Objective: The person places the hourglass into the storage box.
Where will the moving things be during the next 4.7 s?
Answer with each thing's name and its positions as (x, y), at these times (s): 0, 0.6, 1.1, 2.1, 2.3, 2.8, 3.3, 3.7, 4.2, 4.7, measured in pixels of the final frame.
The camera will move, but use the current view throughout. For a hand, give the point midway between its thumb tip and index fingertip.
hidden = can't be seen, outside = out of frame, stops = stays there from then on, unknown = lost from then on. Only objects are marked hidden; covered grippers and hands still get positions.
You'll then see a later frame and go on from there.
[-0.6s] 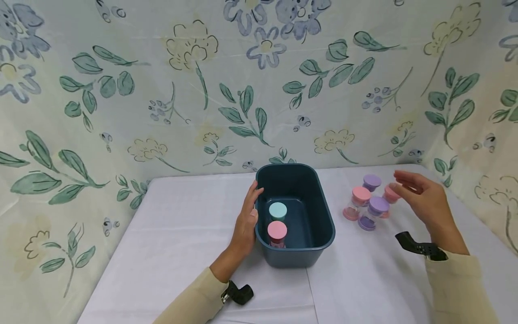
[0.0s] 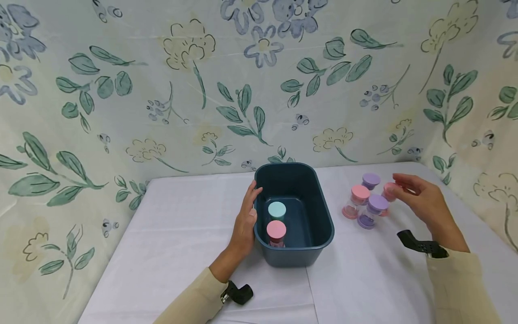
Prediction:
pink hourglass: (388, 199) (389, 198) (387, 196) (392, 194) (394, 192) (399, 185) (402, 180) (398, 181) (385, 183) (372, 182)
right hand: (398, 181) (395, 186) (393, 186) (399, 182) (401, 180) (408, 171) (412, 166) (408, 166) (396, 171) (381, 169)

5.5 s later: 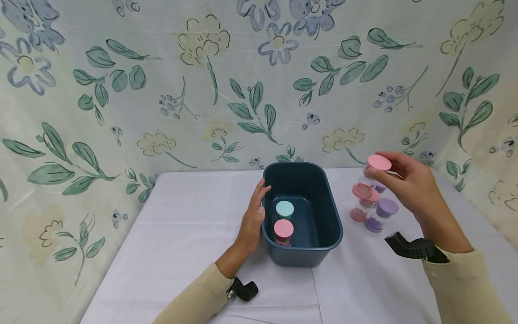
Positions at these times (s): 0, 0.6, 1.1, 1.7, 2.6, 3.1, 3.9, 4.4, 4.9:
pink hourglass: (371, 176) (356, 169) (343, 162) (324, 157) (299, 162) (289, 168) (284, 177) (283, 184) (282, 189)
right hand: (376, 162) (361, 155) (347, 146) (329, 141) (302, 148) (293, 155) (286, 164) (284, 173) (283, 180)

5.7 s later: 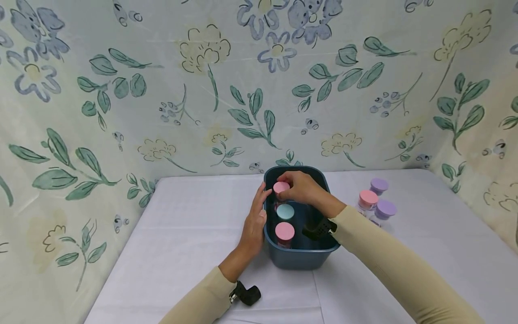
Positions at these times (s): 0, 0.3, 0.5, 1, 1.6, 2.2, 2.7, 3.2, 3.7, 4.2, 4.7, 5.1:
right hand: (282, 188) (283, 192) (283, 193) (283, 195) (282, 193) (281, 192) (283, 186) (285, 178) (296, 173) (313, 175) (327, 179) (340, 184)

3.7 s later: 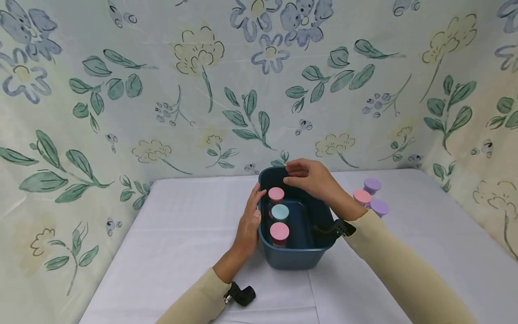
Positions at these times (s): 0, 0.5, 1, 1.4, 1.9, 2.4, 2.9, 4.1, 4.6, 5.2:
right hand: (291, 173) (307, 174) (321, 178) (333, 182) (348, 185) (362, 191) (374, 197) (383, 196) (384, 206) (383, 208)

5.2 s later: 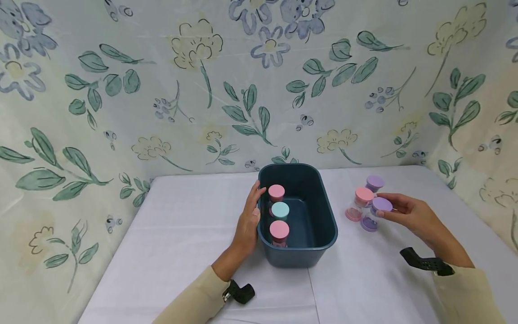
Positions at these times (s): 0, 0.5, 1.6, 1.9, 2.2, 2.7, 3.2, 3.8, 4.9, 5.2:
purple hourglass: (376, 215) (375, 214) (377, 214) (378, 212) (378, 211) (374, 211) (369, 212) (363, 207) (354, 196) (351, 194)
right hand: (385, 204) (385, 203) (387, 201) (388, 201) (388, 199) (384, 199) (379, 199) (373, 193) (366, 185) (362, 181)

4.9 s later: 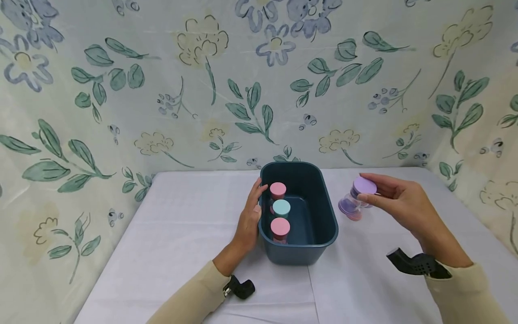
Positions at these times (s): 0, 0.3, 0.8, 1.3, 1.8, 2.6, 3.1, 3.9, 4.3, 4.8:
purple hourglass: (356, 196) (353, 194) (353, 189) (344, 190) (328, 198) (314, 210) (310, 214) (307, 219) (306, 223) (305, 227)
right hand: (368, 185) (365, 182) (364, 178) (355, 178) (337, 186) (318, 197) (313, 204) (308, 210) (306, 217) (305, 222)

